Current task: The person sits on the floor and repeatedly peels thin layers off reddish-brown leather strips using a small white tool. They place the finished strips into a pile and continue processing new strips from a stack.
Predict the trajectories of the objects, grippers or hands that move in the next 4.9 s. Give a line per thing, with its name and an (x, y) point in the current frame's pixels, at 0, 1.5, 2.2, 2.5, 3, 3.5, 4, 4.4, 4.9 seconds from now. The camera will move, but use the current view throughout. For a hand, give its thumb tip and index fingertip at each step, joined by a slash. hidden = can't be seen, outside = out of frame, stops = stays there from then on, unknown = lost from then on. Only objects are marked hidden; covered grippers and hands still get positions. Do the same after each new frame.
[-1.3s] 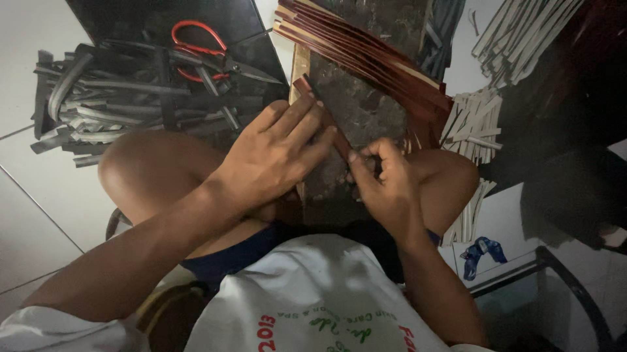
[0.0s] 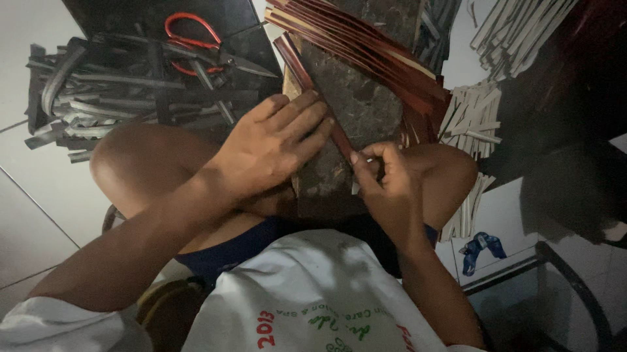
reddish-brown leather strip with dark backing: (325, 113) (323, 118) (321, 120) (320, 120) (318, 116) (322, 118) (323, 115) (326, 116) (361, 148)
left hand: (307, 139)/(329, 119) (338, 188)/(360, 169) (331, 192)/(355, 169) (330, 194)/(355, 172) (332, 198)/(358, 173) (299, 162)/(325, 130) (234, 86)/(264, 46) (310, 58)/(264, 18) (354, 123)/(349, 125)
right hand: (354, 157)/(361, 159) (362, 183)/(372, 191) (368, 202)/(369, 193) (367, 205)/(365, 202) (366, 200)/(373, 212) (358, 203)/(362, 182) (359, 194)/(361, 175) (357, 173)/(369, 162) (363, 168)/(366, 157)

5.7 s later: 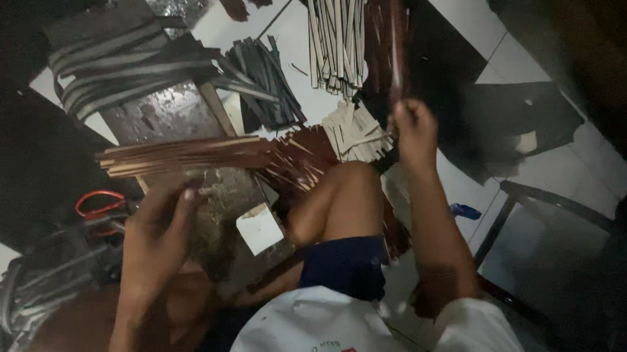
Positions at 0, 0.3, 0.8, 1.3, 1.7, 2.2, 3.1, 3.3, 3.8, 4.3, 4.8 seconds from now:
dark grey foam strip: hidden hidden (91, 59) (137, 159) (216, 223) (213, 231) (206, 226) (205, 226) (212, 226) hidden hidden
reddish-brown leather strip: hidden hidden hidden hidden hidden (155, 164) (221, 220) (221, 220) (223, 220) (227, 219) (230, 224)
left hand: (190, 195)/(195, 177) (147, 225)/(155, 214) (143, 221)/(147, 209) (144, 204)/(148, 184) (159, 204)/(148, 194) (162, 216)/(139, 203) (165, 215)/(156, 203) (167, 213)/(158, 203) (176, 207)/(165, 200) (175, 209)/(168, 200) (184, 221)/(187, 210)
right hand: (393, 94)/(390, 97) (332, 95)/(338, 85) (119, 56)/(112, 33) (188, 166)/(182, 155) (207, 191)/(203, 179) (167, 163)/(162, 158) (234, 213)/(239, 213) (235, 214)/(238, 214) (230, 215)/(235, 216) (234, 216)/(247, 214) (231, 219)/(246, 219)

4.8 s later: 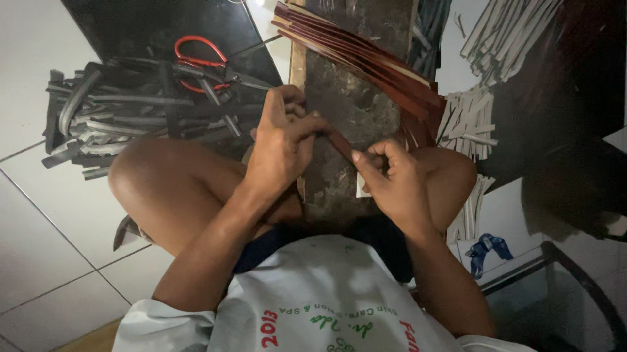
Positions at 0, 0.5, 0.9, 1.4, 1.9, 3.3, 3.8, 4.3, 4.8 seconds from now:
reddish-brown leather strip: (354, 159) (348, 155) (351, 155) (352, 156) (338, 138) (336, 142) (335, 142) stops
left hand: (312, 132)/(326, 124) (311, 151)/(325, 121) (311, 151)/(325, 127) (313, 156)/(329, 130) (318, 161)/(336, 136) (334, 173)/(353, 147) (339, 179)/(358, 157) (346, 192)/(363, 166) (369, 222)/(374, 182)
right hand: (355, 155)/(365, 162) (343, 141)/(355, 144) (357, 156)/(366, 157) (360, 162)/(368, 166) (345, 145)/(362, 148) (370, 172)/(374, 172) (383, 187)/(388, 187) (385, 189)/(389, 189) (390, 196)/(391, 191)

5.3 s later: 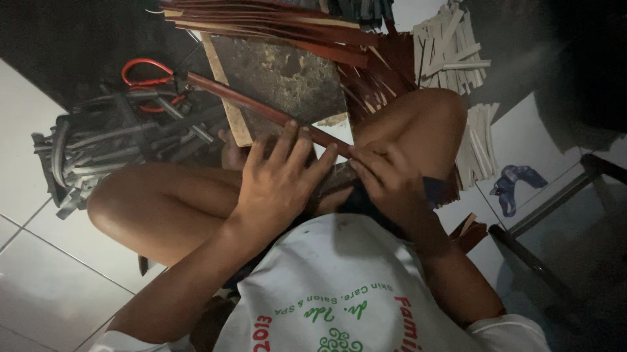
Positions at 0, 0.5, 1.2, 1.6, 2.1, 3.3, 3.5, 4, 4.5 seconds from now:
reddish-brown leather strip: (271, 113) (271, 114) (292, 127) (315, 140) (343, 155) hidden hidden hidden hidden
dark grey foam strip: hidden hidden hidden hidden hidden hidden hidden outside (269, 120)
left hand: (340, 185)/(331, 143) (310, 169)/(330, 142) (341, 173)/(344, 173) (315, 149)/(316, 155) (282, 65)/(296, 82) (243, 119)/(251, 113) (243, 123)/(248, 116) (224, 124)/(236, 123) (226, 100)/(228, 87)
right hand: (354, 165)/(352, 148) (358, 173)/(352, 155) (357, 180)/(356, 179) (371, 213)/(365, 218) (391, 228)/(382, 232) outside outside outside (332, 142)/(330, 129)

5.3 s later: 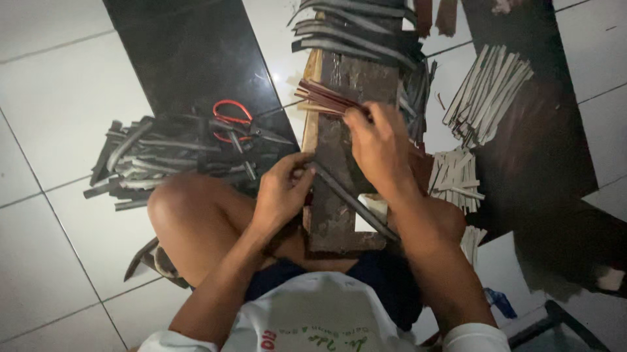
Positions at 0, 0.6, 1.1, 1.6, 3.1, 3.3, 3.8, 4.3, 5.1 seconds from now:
dark grey foam strip: (353, 200) (343, 194) (340, 194) (343, 197) hidden hidden hidden hidden hidden
reddish-brown leather strip: (358, 117) (350, 189) (347, 191) (348, 192) (347, 197) (346, 196) (346, 200) (348, 199) (353, 193)
left hand: (312, 171)/(309, 154) (315, 169)/(315, 160) (313, 168)/(314, 158) (320, 166)/(313, 158) (304, 180)/(324, 170) (299, 192)/(319, 173) (304, 197)/(323, 180) (309, 207)/(327, 182) (312, 191)/(330, 171)
right hand: (351, 119)/(351, 113) (358, 190)/(355, 183) (354, 192)/(351, 188) (352, 194)/(348, 189) (344, 195)/(346, 192) (344, 197)/(345, 194) (343, 199)/(346, 197) (342, 196)/(347, 187) (353, 195)/(356, 190)

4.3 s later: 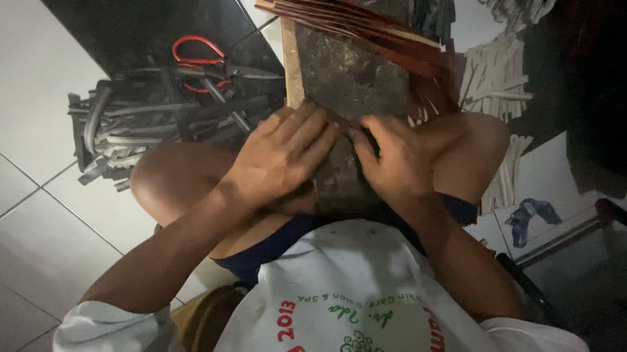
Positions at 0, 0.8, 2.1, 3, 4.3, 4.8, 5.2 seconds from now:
reddish-brown leather strip: (364, 137) (369, 129) (362, 126) (340, 109) (335, 111) stops
left hand: (316, 157)/(333, 121) (316, 136)/(334, 106) (327, 146)/(347, 117) (335, 147)/(352, 112) (357, 161)/(375, 129) (364, 162)/(383, 133) (371, 162)/(393, 137)
right hand: (356, 133)/(362, 120) (370, 131)/(374, 122) (383, 133)/(390, 128) (364, 123)/(381, 118) (395, 142)/(401, 135) (402, 148)/(403, 146) (404, 149)/(407, 142)

